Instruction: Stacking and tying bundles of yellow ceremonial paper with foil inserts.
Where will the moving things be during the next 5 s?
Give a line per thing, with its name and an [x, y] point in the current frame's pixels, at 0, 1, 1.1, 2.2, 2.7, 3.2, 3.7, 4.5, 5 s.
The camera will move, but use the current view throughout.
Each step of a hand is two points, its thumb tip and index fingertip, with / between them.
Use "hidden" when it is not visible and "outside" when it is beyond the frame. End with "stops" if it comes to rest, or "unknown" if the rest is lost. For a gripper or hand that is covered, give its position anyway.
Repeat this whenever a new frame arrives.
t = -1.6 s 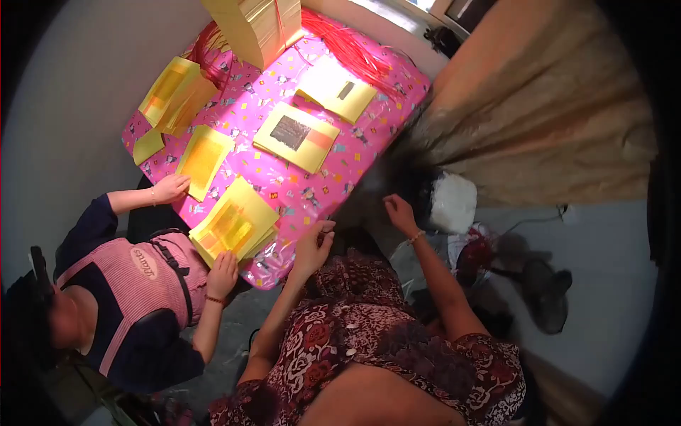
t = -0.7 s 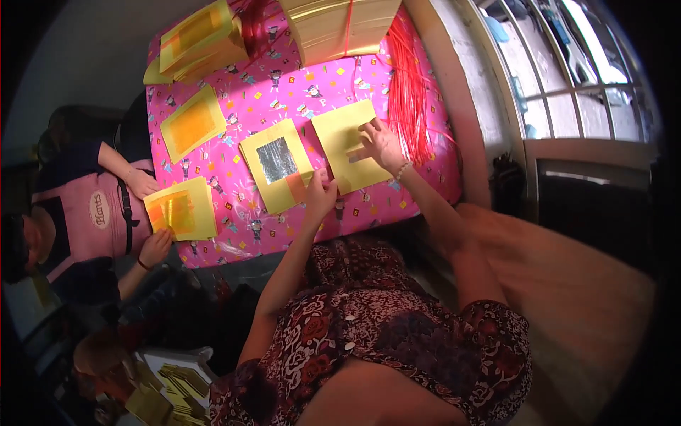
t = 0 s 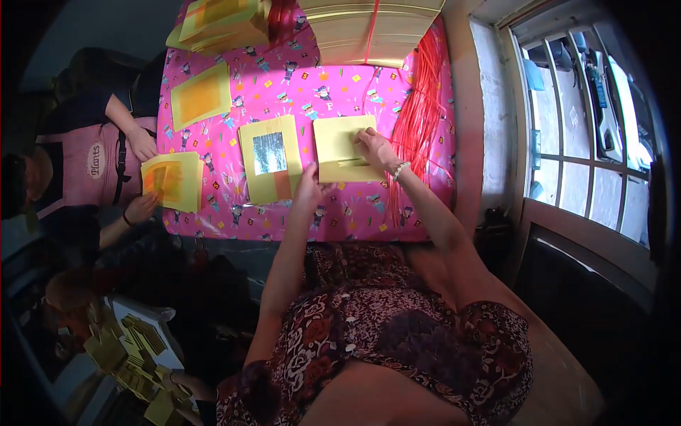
folded yellow foil paper: [348, 150] [345, 132] [344, 133] [315, 172] stops
batch of yellow silver-foil sheets: [270, 159] [270, 159] [270, 159] [270, 159] [270, 159] [275, 173] [270, 178] [268, 172] [269, 163]
left hand: [314, 162]/[325, 167] [341, 150]/[330, 141] [343, 151]/[334, 140] [292, 196]/[285, 182] [293, 204]/[288, 188] [293, 211]/[288, 194] [273, 204]/[276, 198] [264, 182]/[259, 184] [264, 177]/[258, 183]
right hand: [360, 146]/[358, 140] [373, 142]/[379, 135] [372, 143]/[379, 134] [321, 185]/[322, 170] [310, 202]/[311, 191] [311, 201]/[315, 197] [309, 207]/[312, 194] [305, 180]/[312, 178] [303, 172]/[312, 172]

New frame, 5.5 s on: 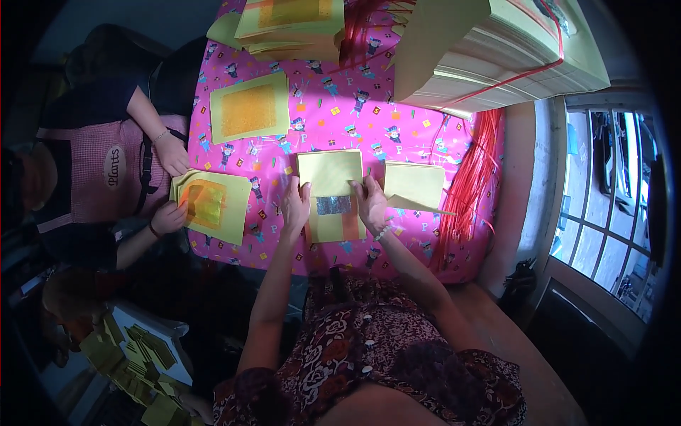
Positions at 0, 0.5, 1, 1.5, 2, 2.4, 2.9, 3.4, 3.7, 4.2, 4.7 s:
folded yellow foil paper: [414, 186] [414, 186] [414, 186] [414, 186] [414, 186] [414, 186] [414, 186] [414, 186] [414, 186] [414, 186] [404, 207]
batch of yellow silver-foil sheets: [331, 174] [330, 173] [329, 173] [328, 171] [328, 170] [327, 173] [325, 174] [324, 175] [327, 170] [317, 168] [318, 206]
left hand: [308, 183]/[299, 185] [307, 180]/[297, 184] [308, 181]/[296, 183] [318, 181]/[309, 176] [325, 186]/[314, 180] [323, 192]/[315, 190] [308, 192]/[308, 188] [304, 195]/[300, 192] [305, 182]/[295, 187] [290, 183]/[284, 179] [298, 227]/[296, 217]
right hand: [354, 184]/[362, 186] [354, 180]/[361, 187] [351, 179]/[360, 186] [353, 175]/[365, 176] [333, 190]/[340, 187] [336, 193]/[340, 192] [342, 193]/[345, 190] [339, 195]/[342, 186] [339, 193]/[341, 187] [367, 189]/[369, 180] [421, 223]/[413, 227]

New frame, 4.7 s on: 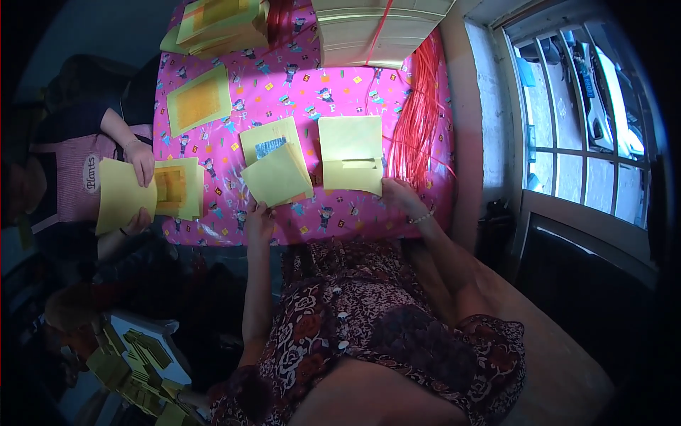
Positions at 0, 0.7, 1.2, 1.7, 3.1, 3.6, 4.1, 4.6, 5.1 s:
folded yellow foil paper: [351, 154] [352, 157] [353, 136] hidden hidden hidden hidden hidden hidden
batch of yellow silver-foil sheets: [277, 176] [287, 171] [303, 156] [349, 135] stops
left hand: [262, 200]/[259, 191] [272, 198]/[269, 191] [289, 186]/[287, 179] [326, 155]/[321, 149] [285, 186]/[277, 175] [287, 199]/[283, 181] [285, 198]/[284, 183] [285, 198]/[283, 192] [285, 195]/[282, 191]
right hand: [384, 177]/[378, 183] [375, 173]/[379, 177] [379, 148]/[367, 147] [381, 139]/[375, 151] [333, 177]/[333, 162] [310, 193]/[305, 180] [310, 195]/[305, 178] [306, 183]/[309, 178] [305, 182]/[307, 176]

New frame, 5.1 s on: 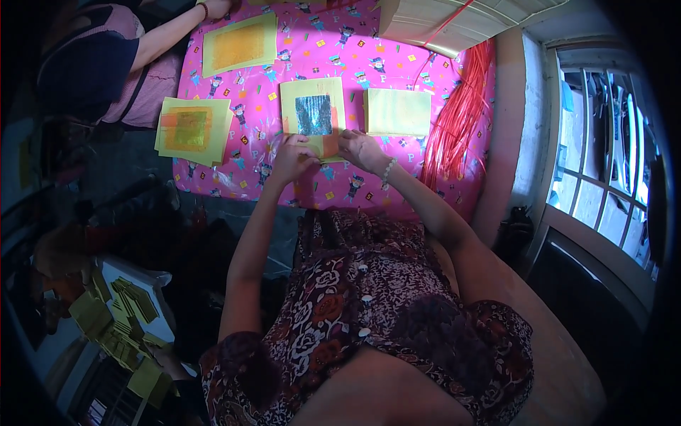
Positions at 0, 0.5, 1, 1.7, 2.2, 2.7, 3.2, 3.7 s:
batch of yellow silver-foil sheets: [313, 118] [312, 118] [311, 117] [302, 83] [305, 86] [302, 99] [297, 91] [310, 136]
left hand: [315, 161]/[313, 156] [315, 162]/[313, 156] [290, 144]/[292, 135] [275, 94]/[274, 90] [275, 96]/[274, 91] [280, 111]/[277, 105] [273, 101]/[271, 95] [297, 157]/[296, 151]
right hand: [338, 152]/[342, 147] [339, 157]/[338, 147] [341, 143]/[344, 134] [333, 89]/[335, 82] [341, 87]/[346, 81] [336, 100]/[341, 94] [335, 91]/[334, 84] [343, 150]/[343, 145]

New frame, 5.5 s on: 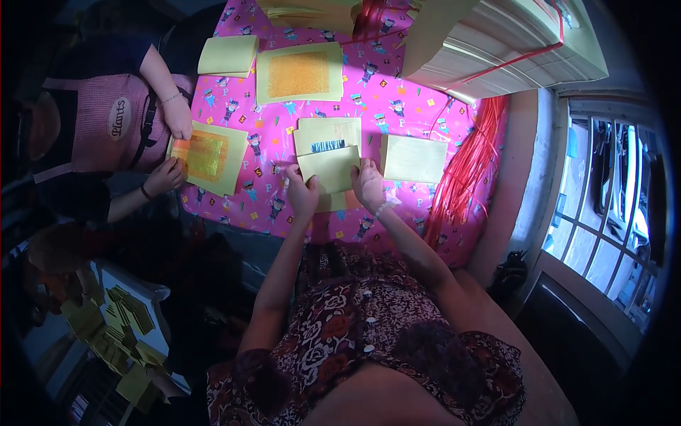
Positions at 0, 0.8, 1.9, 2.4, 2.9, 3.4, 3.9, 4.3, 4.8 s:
batch of yellow silver-foil sheets: [330, 169] [327, 165] [330, 166] [328, 166] [330, 164] [331, 167] [321, 164] [386, 153] [407, 155]
left hand: [315, 177]/[298, 166] [331, 179]/[322, 170] [331, 181]/[322, 168] [333, 184]/[327, 167] [335, 185]/[329, 165] [316, 182]/[305, 169] [295, 176]/[293, 173] [360, 166]/[357, 161] [383, 163]/[371, 154]
right hand: [354, 168]/[362, 162] [351, 164]/[360, 162] [341, 188]/[347, 181] [342, 189]/[347, 184] [338, 190]/[346, 182] [339, 191]/[345, 178] [334, 186]/[338, 175] [416, 169]/[424, 155] [425, 172]/[435, 160]

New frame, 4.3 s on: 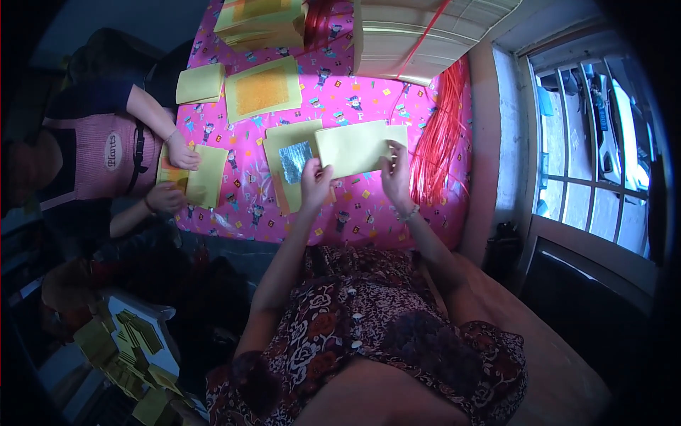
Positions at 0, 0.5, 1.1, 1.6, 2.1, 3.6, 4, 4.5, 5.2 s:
batch of yellow silver-foil sheets: [351, 148] [377, 148] stops
left hand: [329, 165]/[327, 160] [355, 161]/[343, 154] [307, 212]/[276, 181] [302, 205]/[275, 177] [298, 205]/[299, 191] [297, 198]/[295, 194] [297, 198]/[296, 195] [288, 197]/[288, 187] [281, 177]/[279, 170]
right hand: [384, 159]/[390, 144] [398, 162]/[405, 148] [327, 209]/[324, 186] [326, 204]/[324, 177] [329, 199]/[325, 181] [325, 194]/[328, 190] [325, 194]/[330, 191] [325, 189]/[327, 181] [329, 175]/[327, 169]

